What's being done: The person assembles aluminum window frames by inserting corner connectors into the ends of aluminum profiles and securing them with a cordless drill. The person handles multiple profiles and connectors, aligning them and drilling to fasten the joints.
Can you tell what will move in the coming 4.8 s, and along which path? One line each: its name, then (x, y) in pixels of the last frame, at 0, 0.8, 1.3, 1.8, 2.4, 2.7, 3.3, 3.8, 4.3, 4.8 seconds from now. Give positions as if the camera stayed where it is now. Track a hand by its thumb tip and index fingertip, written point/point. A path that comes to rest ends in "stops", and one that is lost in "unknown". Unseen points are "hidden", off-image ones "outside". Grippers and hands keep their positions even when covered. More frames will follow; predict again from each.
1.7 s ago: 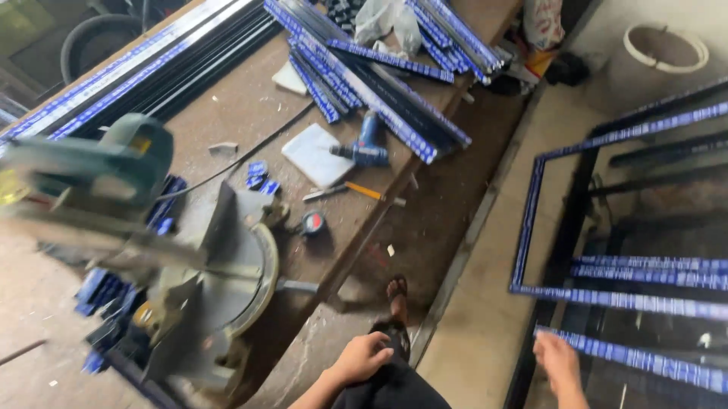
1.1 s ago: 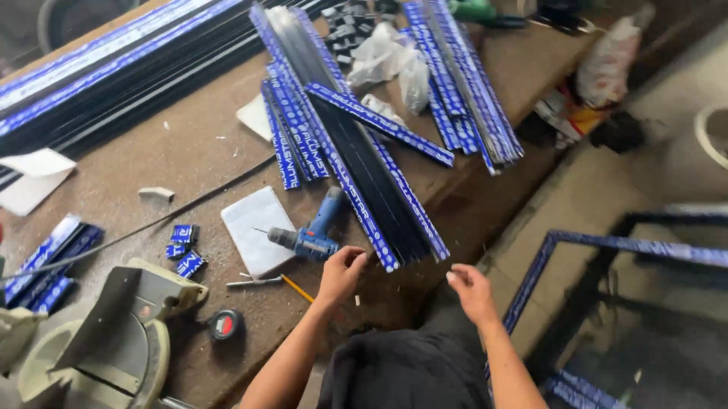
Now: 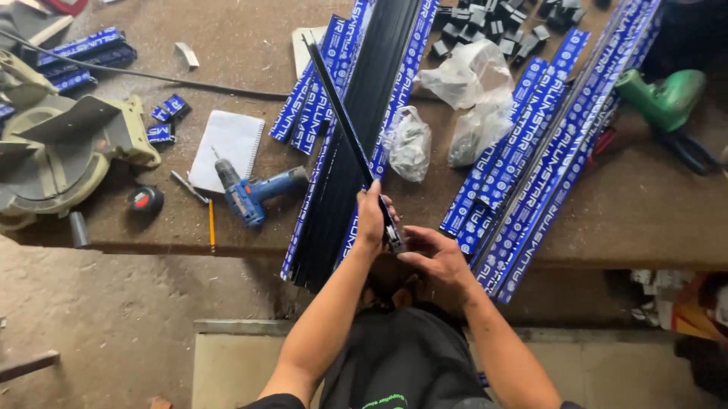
short black aluminum profile with roller: (354, 142) (355, 185) (426, 193) (362, 235) (317, 239) (261, 246) outside outside outside outside
long blue-taped aluminum profile: hidden (568, 147) (563, 148) (575, 138) (580, 134) (533, 133) (411, 188) (396, 315) (293, 360) (280, 370)
left hand: (377, 179)/(384, 197) (401, 261)/(386, 253) (476, 277)/(448, 254) (431, 301)/(404, 282) (376, 298)/(360, 274) (324, 307)/(321, 297) outside outside outside outside
right hand: (394, 258)/(399, 228) (554, 171)/(581, 167) (526, 149)/(577, 128) (570, 148)/(589, 138) (582, 113)/(574, 116) (543, 97)/(530, 100) (415, 173)/(473, 124) (383, 312)/(393, 251) (294, 402)/(291, 389) (276, 393)/(289, 393)

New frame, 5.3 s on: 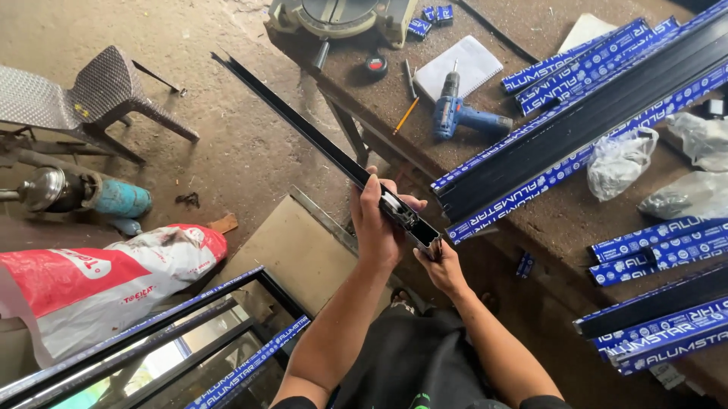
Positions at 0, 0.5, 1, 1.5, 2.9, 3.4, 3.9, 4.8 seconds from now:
short black aluminum profile with roller: (313, 136) (341, 146) (345, 155) (338, 162) (398, 166) (408, 173) (343, 151) (367, 118)
long blue-taped aluminum profile: (428, 242) (441, 248) (449, 254) (438, 255) (467, 222) (458, 205) (440, 211) (463, 194)
small black corner connector: hidden hidden hidden hidden hidden outside (712, 142) (458, 187)
left hand: (371, 182)/(375, 172) (390, 185)/(393, 177) (417, 207)/(409, 194) (407, 212)/(396, 199) (435, 206)/(424, 194) (423, 205)/(416, 181) (389, 196)/(399, 190) (426, 169)/(429, 167)
right hand: (415, 250)/(428, 255) (429, 251)/(435, 244) (432, 255)/(437, 239) (416, 248)/(423, 236) (594, 234)/(575, 208) outside outside (454, 196)/(452, 179)

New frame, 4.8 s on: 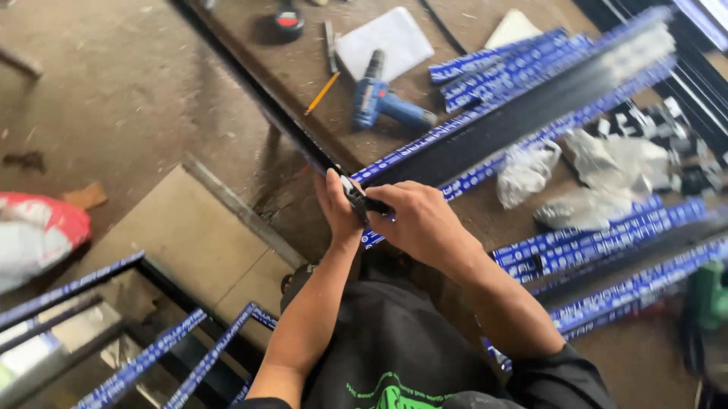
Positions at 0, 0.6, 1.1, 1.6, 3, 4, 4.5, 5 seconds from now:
short black aluminum profile with roller: (262, 97) (282, 104) (297, 149) (299, 190) (296, 166) (261, 149) (261, 217) (180, 197)
long blue-taped aluminum profile: (379, 209) (391, 211) (373, 225) (375, 236) (355, 248) (361, 233) (359, 253) (334, 258)
clear plastic bag of screws: (580, 209) (580, 209) (580, 209) (581, 214) (564, 210) (576, 214) (581, 207) (562, 207)
small black corner connector: (373, 206) (385, 208) (345, 228) (335, 240) hidden (327, 222) (303, 256) hidden
left hand: (337, 172)/(342, 167) (340, 172)/(357, 179) (318, 194)/(329, 182) (311, 215)/(320, 203) (309, 182)/(325, 192) (296, 191)/(311, 186) (277, 232)/(286, 226) (242, 242)/(263, 231)
right hand: (367, 216)/(366, 195) (374, 220)/(377, 199) (568, 198)/(570, 192) (595, 215)/(588, 213) (577, 209)/(578, 210) (618, 205)/(616, 202) (578, 214)/(595, 204) (569, 216)/(564, 211)

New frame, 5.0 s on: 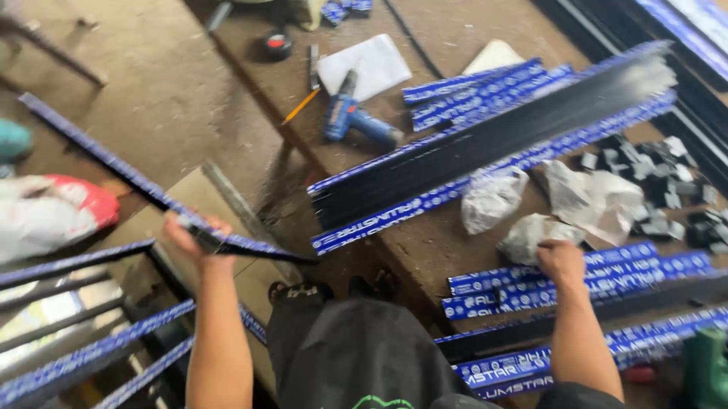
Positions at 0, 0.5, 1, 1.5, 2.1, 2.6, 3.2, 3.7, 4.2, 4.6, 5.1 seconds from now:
short black aluminum profile with roller: (114, 167) (99, 147) (19, 124) outside (49, 41) (4, 31) outside outside outside outside outside
long blue-taped aluminum profile: (264, 250) (254, 255) (197, 238) (109, 207) (160, 185) (152, 158) (102, 182) (102, 236) (158, 252) (153, 260) (96, 353)
blue cordless drill: (353, 118) (353, 118) (353, 118) (353, 118) (353, 118) (345, 113) (266, 218) (257, 304) (275, 328) (287, 329) (232, 404)
small metal screw: hidden hidden (155, 193) (52, 155) hidden hidden hidden hidden hidden hidden hidden
left hand: (168, 217)/(196, 212) (139, 178)/(174, 184) (51, 137)/(104, 148) outside/(63, 105) (83, 82)/(120, 100) (38, 62)/(87, 82) outside/(34, 91) outside/(11, 141) (4, 119)/(76, 150) (27, 146)/(91, 165) (6, 256)/(61, 254)
right hand: (540, 249)/(538, 244) (528, 218)/(544, 219) (167, 201)/(163, 189) (60, 160)/(52, 151) (213, 126)/(228, 101) (350, 131)/(357, 106) (222, 235)/(229, 210) (213, 319)/(213, 301) (235, 347)/(228, 340) (267, 323)/(270, 335) outside/(228, 377)

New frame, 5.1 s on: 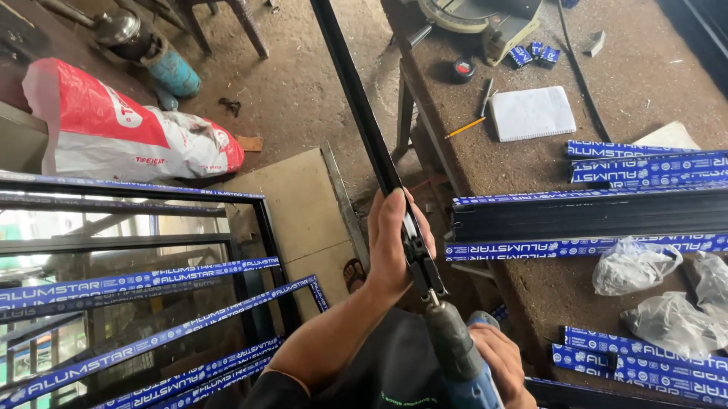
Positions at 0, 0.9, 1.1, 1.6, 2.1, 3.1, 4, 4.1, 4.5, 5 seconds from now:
short black aluminum profile with roller: (362, 114) (357, 117) (357, 119) (344, 129) (343, 132) (363, 132) (366, 130) (363, 128) (352, 121) (349, 111)
long blue-taped aluminum profile: (430, 282) (416, 273) (413, 271) (401, 278) (400, 276) (410, 279) (408, 270) (408, 271) (399, 264) (389, 254)
blue cordless drill: (464, 358) (444, 349) (442, 350) (432, 351) (431, 352) (434, 351) (433, 346) (433, 344) (424, 336) (410, 332)
left hand: (398, 197)/(416, 206) (391, 201)/(406, 208) (391, 201)/(404, 209) (379, 208)/(393, 213) (377, 209)/(391, 217) (395, 213)/(405, 224) (392, 206)/(403, 213) (391, 206)/(402, 218) (380, 199)/(395, 212) (372, 192)/(384, 203)
right hand: (468, 382)/(465, 336) (444, 353)/(446, 331) (439, 363)/(444, 329) (434, 361)/(437, 330) (432, 364)/(434, 333) (440, 377)/(441, 334) (439, 368)/(441, 330) (438, 368)/(441, 329) (435, 378)/(437, 319) (423, 342)/(423, 310)

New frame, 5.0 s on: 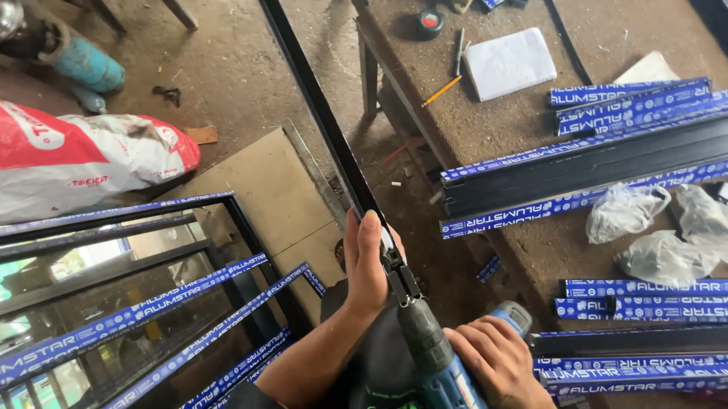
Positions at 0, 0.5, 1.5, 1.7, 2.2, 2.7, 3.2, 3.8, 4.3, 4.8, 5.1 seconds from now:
short black aluminum profile with roller: (326, 123) (324, 105) (251, 20) (314, 42) (420, 128) (513, 163) (544, 103) (519, 127) (477, 158) (447, 150) (464, 155)
long blue-taped aluminum profile: (405, 285) (382, 252) (340, 189) (340, 193) (366, 194) (422, 201) (423, 219) (392, 219) (415, 182) (411, 148) (432, 145)
blue cordless drill: (441, 361) (416, 343) (414, 328) (514, 303) (665, 234) (672, 249) stops
left hand: (373, 218)/(386, 223) (356, 187)/(371, 199) (286, 101)/(310, 112) (300, 131)/(321, 140) (342, 173)/(343, 159) (419, 188)/(408, 174) (371, 233)/(351, 171) (383, 195)/(373, 179) (308, 131)/(327, 138) (311, 57)/(327, 75) (338, 74)/(314, 84)
right hand: (454, 364)/(447, 327) (437, 343)/(424, 303) (431, 316)/(428, 289) (511, 313)/(541, 289) (645, 251)/(693, 238) (606, 168)/(593, 160) (600, 78)/(595, 87) (586, 94)/(576, 92) (569, 162)/(551, 162) (538, 198)/(535, 195) (521, 211)/(520, 209)

